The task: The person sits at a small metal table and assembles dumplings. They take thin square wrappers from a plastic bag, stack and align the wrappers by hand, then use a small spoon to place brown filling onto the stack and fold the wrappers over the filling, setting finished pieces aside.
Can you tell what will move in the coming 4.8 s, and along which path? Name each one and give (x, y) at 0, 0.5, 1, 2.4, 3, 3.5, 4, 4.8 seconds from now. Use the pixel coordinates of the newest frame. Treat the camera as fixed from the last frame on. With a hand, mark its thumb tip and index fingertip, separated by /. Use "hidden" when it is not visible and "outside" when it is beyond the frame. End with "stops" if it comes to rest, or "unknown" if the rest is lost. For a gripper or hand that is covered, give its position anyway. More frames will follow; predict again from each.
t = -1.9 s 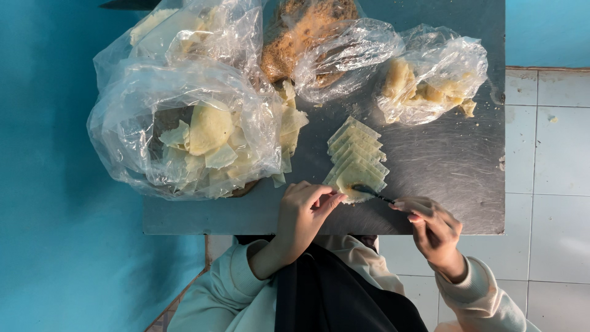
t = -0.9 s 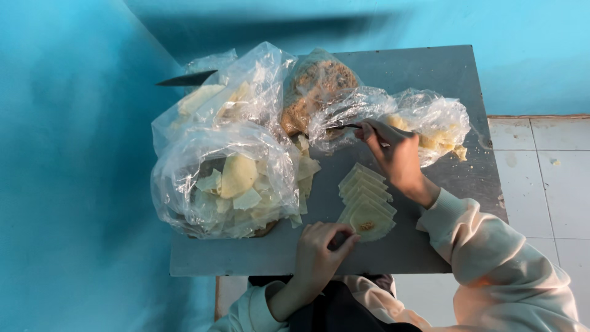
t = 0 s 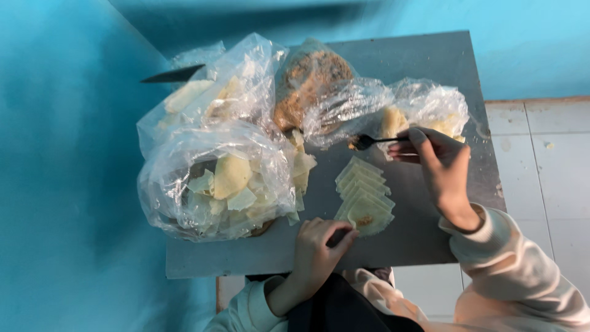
small black spoon: (383, 140) (397, 211) (390, 229) (346, 118) (382, 139) (394, 212) (392, 228) (383, 174)
right hand: (417, 135)/(402, 137) (429, 208)/(415, 206) (419, 243)/(416, 237) (364, 115)/(361, 108) (418, 134)/(404, 136) (429, 209)/(418, 205) (423, 240)/(418, 231) (414, 192)/(411, 185)

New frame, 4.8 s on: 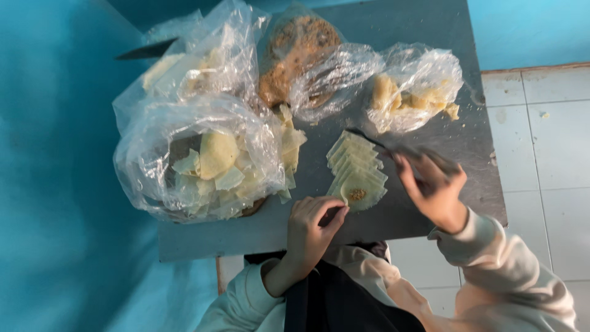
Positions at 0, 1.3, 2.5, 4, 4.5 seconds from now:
small black spoon: (371, 140) (338, 81) (386, 185) (372, 201) (381, 212)
right hand: (402, 157)/(399, 150) (364, 73)/(357, 73) (420, 188)/(414, 183) (393, 223)/(393, 211) (410, 227)/(409, 222)

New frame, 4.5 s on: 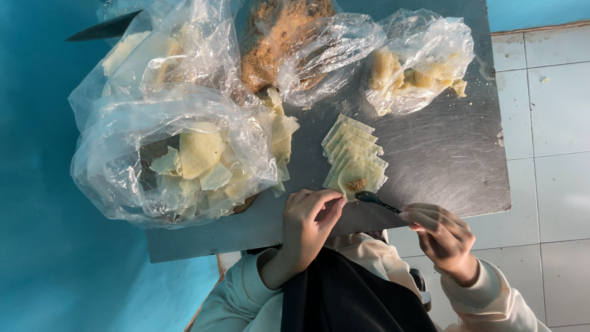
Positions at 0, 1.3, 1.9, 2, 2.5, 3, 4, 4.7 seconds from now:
small black spoon: (383, 205) (329, 71) (335, 82) stops
thin square dumpling wrapper: (360, 181) (370, 185) (373, 186) (373, 188) (369, 188) (366, 185) stops
left hand: (345, 203)/(340, 197) (356, 206)/(352, 198) (358, 204)/(356, 197) (360, 204)/(359, 197) (363, 211)/(365, 198) (363, 215)/(367, 198) (359, 214)/(361, 196) (353, 212)/(361, 194)
right hand: (412, 220)/(413, 217) (340, 102)/(332, 79) (401, 184)/(407, 174) (397, 189)/(408, 175) (393, 191)/(400, 183) (377, 199)/(386, 188) (377, 207)/(370, 196) (386, 210)/(382, 196)

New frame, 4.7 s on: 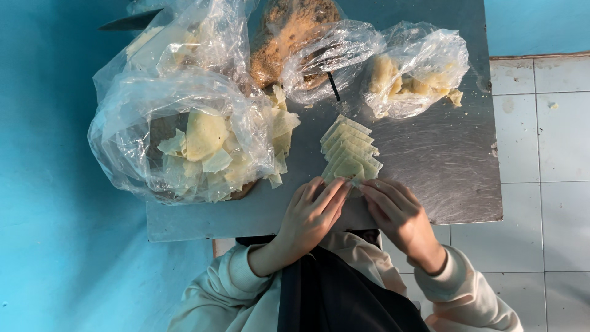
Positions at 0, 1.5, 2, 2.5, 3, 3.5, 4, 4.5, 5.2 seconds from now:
left hand: (338, 201)/(346, 182) (344, 187)/(347, 177) (343, 193)/(344, 181) (342, 194)/(345, 179) (344, 183)/(339, 177) (343, 182)/(334, 178) (336, 188)/(343, 175) (343, 183)/(341, 175) (344, 173)/(334, 169)
right hand: (369, 200)/(365, 186) (367, 192)/(358, 178) (375, 200)/(358, 178) (373, 198)/(359, 175) (362, 181)/(358, 172) (358, 178)/(358, 166) (373, 183)/(360, 171) (367, 184)/(358, 171) (355, 166)/(365, 163)

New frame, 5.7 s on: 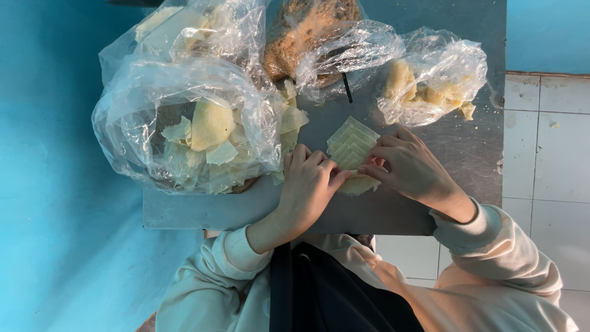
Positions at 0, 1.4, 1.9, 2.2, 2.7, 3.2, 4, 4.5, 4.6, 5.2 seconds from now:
thin square dumpling wrapper: (356, 171) (350, 168) (350, 166) (349, 165) (348, 163) (346, 160) (340, 147) (333, 142) (332, 139) (330, 128)
left hand: (350, 175)/(335, 170) (344, 177)/(343, 166) (344, 174)/(343, 162) (346, 173)/(342, 161) (344, 170)/(342, 157) (342, 166)/(338, 152) (334, 169)/(332, 143) (332, 169)/(329, 145) (332, 169)/(328, 145) (323, 165)/(316, 140)
right hand: (361, 171)/(370, 166) (359, 175)/(356, 162) (361, 172)/(355, 160) (360, 173)/(355, 160) (359, 171)/(354, 158) (362, 169)/(352, 155) (361, 161)/(345, 145) (353, 154)/(341, 134) (351, 149)/(341, 130) (342, 135)/(335, 119)

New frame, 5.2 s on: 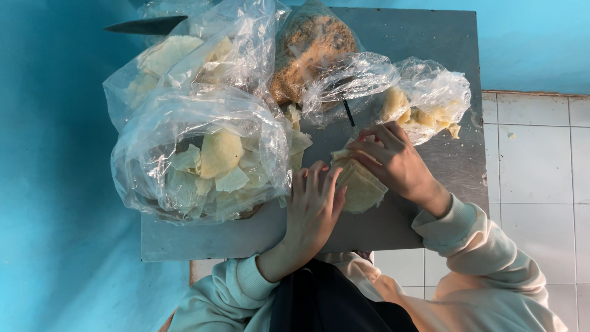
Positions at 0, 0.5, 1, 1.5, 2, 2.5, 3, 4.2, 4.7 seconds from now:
thin square dumpling wrapper: (347, 153) (431, 285) hidden hidden hidden hidden hidden hidden hidden
left hand: (343, 190)/(337, 167) (348, 189)/(345, 171) (373, 202)/(375, 186) (382, 211)/(380, 195) (379, 211)/(378, 196) (402, 246)/(404, 228) (355, 225)/(362, 207) (358, 195)/(354, 189) (359, 187)/(364, 163)
right hand: (358, 159)/(351, 145) (438, 287)/(430, 275) (386, 222)/(381, 219) (380, 188)/(379, 185) (383, 190)/(379, 185) (406, 297)/(396, 291) (431, 164)/(422, 148) (414, 128)/(423, 103) (406, 130)/(412, 109)

